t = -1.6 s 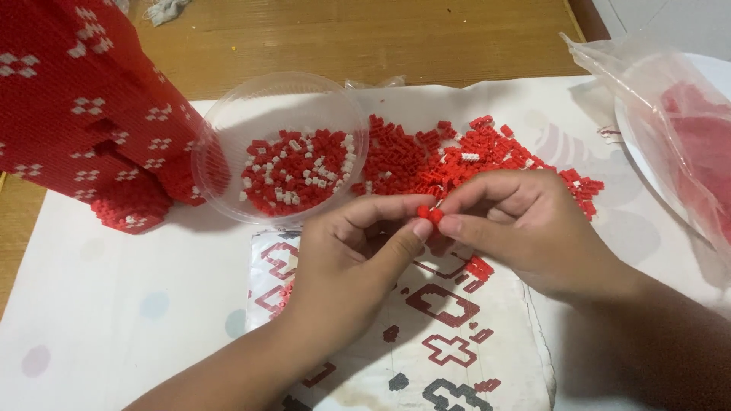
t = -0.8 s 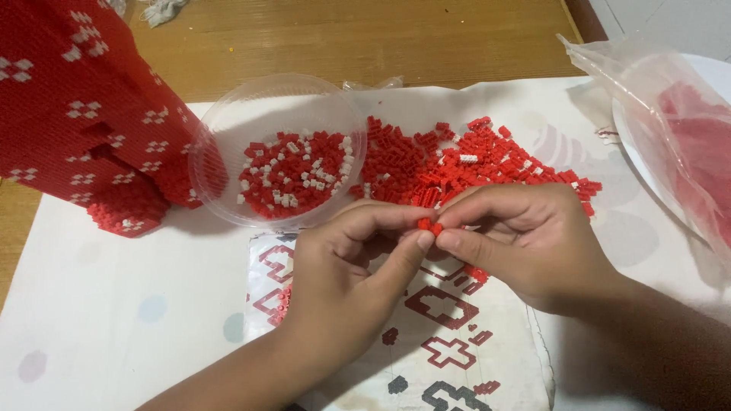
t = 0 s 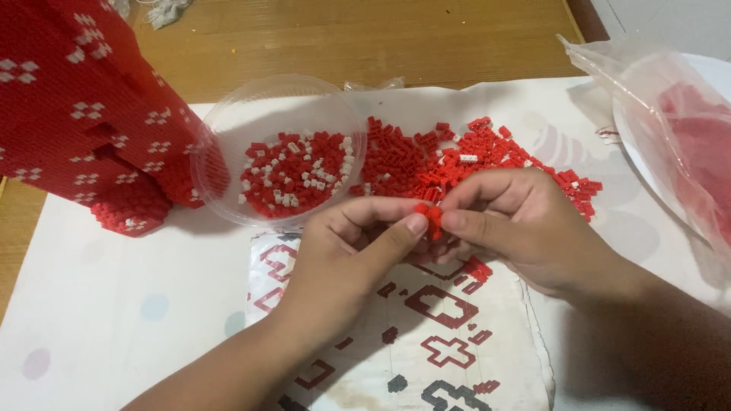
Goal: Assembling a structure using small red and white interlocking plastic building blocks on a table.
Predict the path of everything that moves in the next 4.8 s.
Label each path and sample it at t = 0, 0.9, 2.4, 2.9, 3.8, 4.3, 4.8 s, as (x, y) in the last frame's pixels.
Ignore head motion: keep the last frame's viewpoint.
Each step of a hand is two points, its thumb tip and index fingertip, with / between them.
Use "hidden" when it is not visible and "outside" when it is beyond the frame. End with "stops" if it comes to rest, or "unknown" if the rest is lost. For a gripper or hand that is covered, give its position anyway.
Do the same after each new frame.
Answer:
small red block assembly: (429, 217) (425, 224) (432, 228) (435, 225) (396, 199) (390, 195) (367, 180)
left hand: (418, 223)/(428, 209) (430, 232)/(427, 221) (446, 251)/(444, 231) (443, 252)/(445, 222) (391, 210)/(401, 207) (384, 204)/(387, 203) (359, 192)/(369, 192)
right hand: (446, 222)/(442, 218) (432, 252)/(434, 233) (438, 227)/(444, 226) (440, 234)/(441, 226) (522, 167)/(507, 179) (548, 177)/(534, 192) (485, 172)/(474, 168)

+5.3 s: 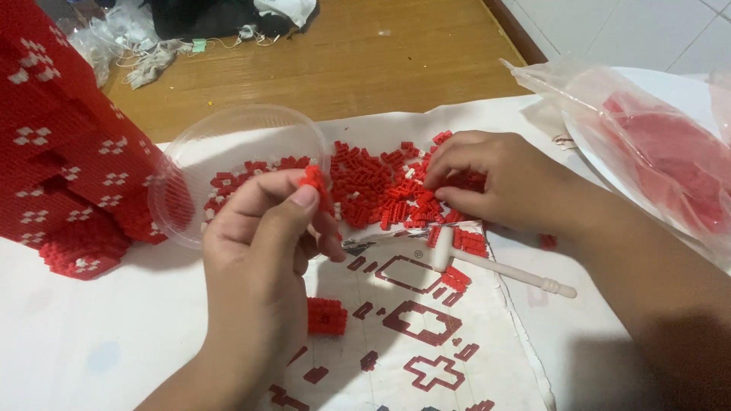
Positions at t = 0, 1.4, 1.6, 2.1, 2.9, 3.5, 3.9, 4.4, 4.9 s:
right hand: (443, 195)/(429, 193) (452, 189)/(434, 194) (440, 189)/(410, 175) (439, 190)/(421, 186) (433, 208)/(409, 208) (412, 230)/(364, 204) (411, 231)/(365, 203) (435, 185)/(398, 166) (535, 144)/(508, 167)

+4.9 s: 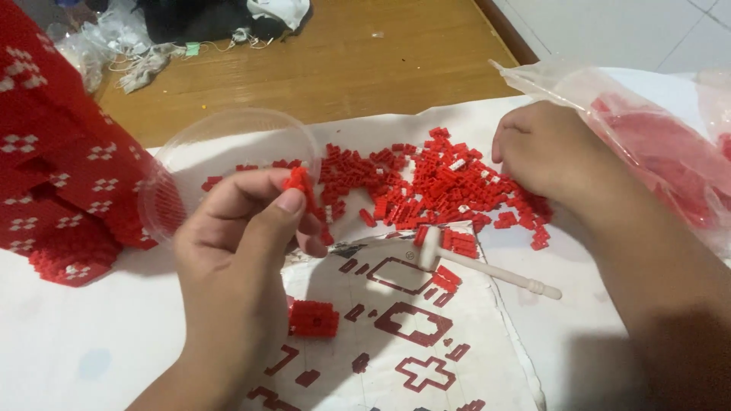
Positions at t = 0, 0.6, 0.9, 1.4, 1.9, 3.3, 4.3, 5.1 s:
small red block assembly: (298, 183) (303, 186) (304, 186) (310, 188) (315, 191) (318, 192) (320, 195) (328, 197)
left hand: (295, 196)/(302, 188) (299, 198)/(303, 190) (300, 200)/(304, 192) (306, 202)/(312, 193) (312, 203)/(316, 195) (314, 203)/(320, 195) (315, 206)/(323, 198) (323, 208)/(329, 202)
right hand: (522, 142)/(496, 166) (519, 152)/(492, 181) (501, 154)/(467, 180) (471, 186)/(465, 182) (476, 164)/(472, 177) (473, 148)/(431, 131) (468, 149)/(455, 148) (453, 136)/(449, 143)

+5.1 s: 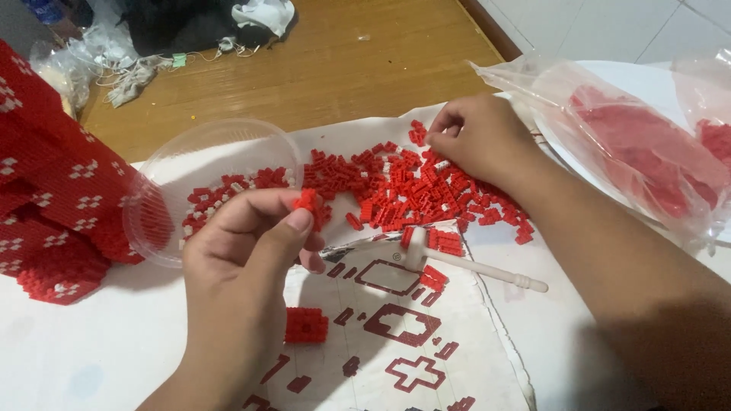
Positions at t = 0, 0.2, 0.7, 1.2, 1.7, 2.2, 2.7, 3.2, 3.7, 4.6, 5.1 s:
small red block assembly: (307, 203) (333, 213) (354, 224) (358, 232) (365, 234) (364, 233) (365, 232) (363, 231) (363, 228) (367, 238) (368, 239)
tiny red brick: hidden (422, 140) (393, 207) (387, 220) (382, 227) (372, 225) (375, 222) (372, 229) (379, 227) (380, 238) (380, 238)
left hand: (303, 214)/(309, 208) (334, 228)/(342, 217) (352, 237)/(360, 218) (360, 244)/(362, 233) (367, 251)/(370, 228) (369, 254)/(368, 222) (366, 249)/(367, 220) (365, 250)/(361, 218) (365, 251)/(360, 212) (369, 254)/(350, 195) (371, 255)/(347, 210)
right hand: (435, 136)/(431, 143) (421, 141)/(430, 137) (391, 226)/(390, 201) (384, 236)/(374, 206) (382, 244)/(379, 217) (374, 237)/(377, 213) (379, 235)/(378, 213) (379, 240)/(377, 216) (388, 233)/(382, 214) (388, 246)/(392, 231) (385, 244)/(410, 217)

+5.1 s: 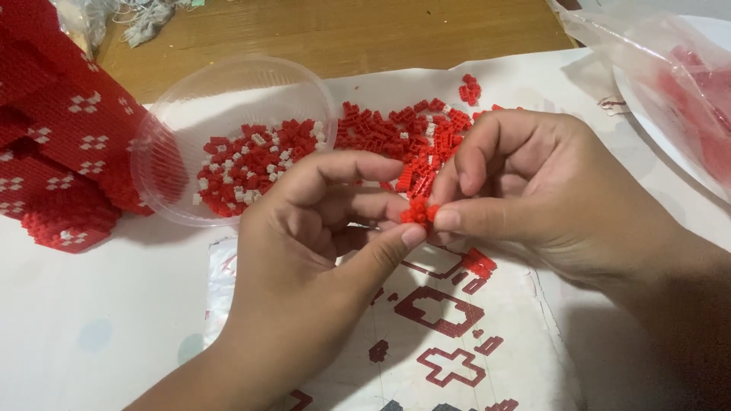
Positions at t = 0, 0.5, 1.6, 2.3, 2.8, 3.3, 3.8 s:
small red block assembly: (419, 212) (419, 211) (420, 215) (405, 204) (393, 195) stops
left hand: (424, 233)/(398, 174) (424, 234)/(396, 181) (420, 234)/(367, 208) (405, 223)/(396, 159) (395, 208)/(399, 175) (396, 205)/(395, 171) (394, 207)/(392, 176)
right hand: (439, 220)/(474, 190) (440, 219)/(435, 178) (440, 214)/(437, 211) (477, 118)/(459, 146) (438, 171)/(438, 187) (435, 167)/(437, 186) (449, 143)/(448, 155)

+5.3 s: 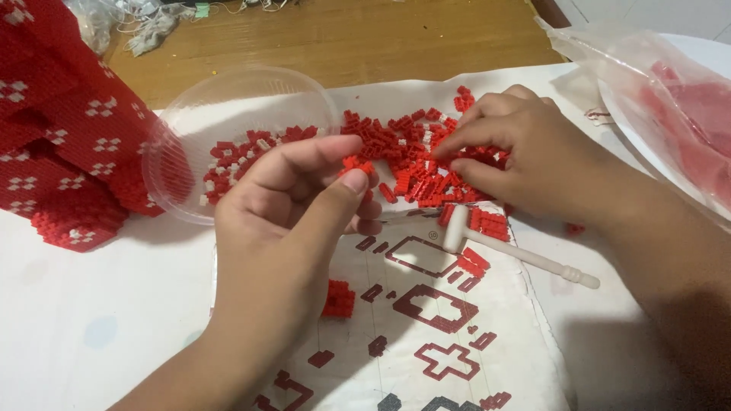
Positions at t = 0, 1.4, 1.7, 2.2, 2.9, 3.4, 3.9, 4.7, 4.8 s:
small red block assembly: (359, 168) (404, 198) (405, 199) (406, 199) (404, 203) (404, 205) (421, 216) (425, 226) (423, 225)
left hand: (360, 179)/(359, 149) (410, 219)/(417, 189) (412, 221)/(419, 191) (414, 222)/(418, 190) (415, 225)/(416, 196) (415, 224)/(415, 198) (427, 228)/(422, 200) (423, 236)/(420, 218) (421, 235)/(418, 218)
right hand: (457, 165)/(435, 156) (438, 201)/(428, 177) (435, 202)/(427, 176) (436, 202)/(428, 173) (429, 208)/(424, 180) (425, 213)/(427, 189) (444, 222)/(442, 185) (436, 226)/(442, 205) (435, 227)/(439, 204)

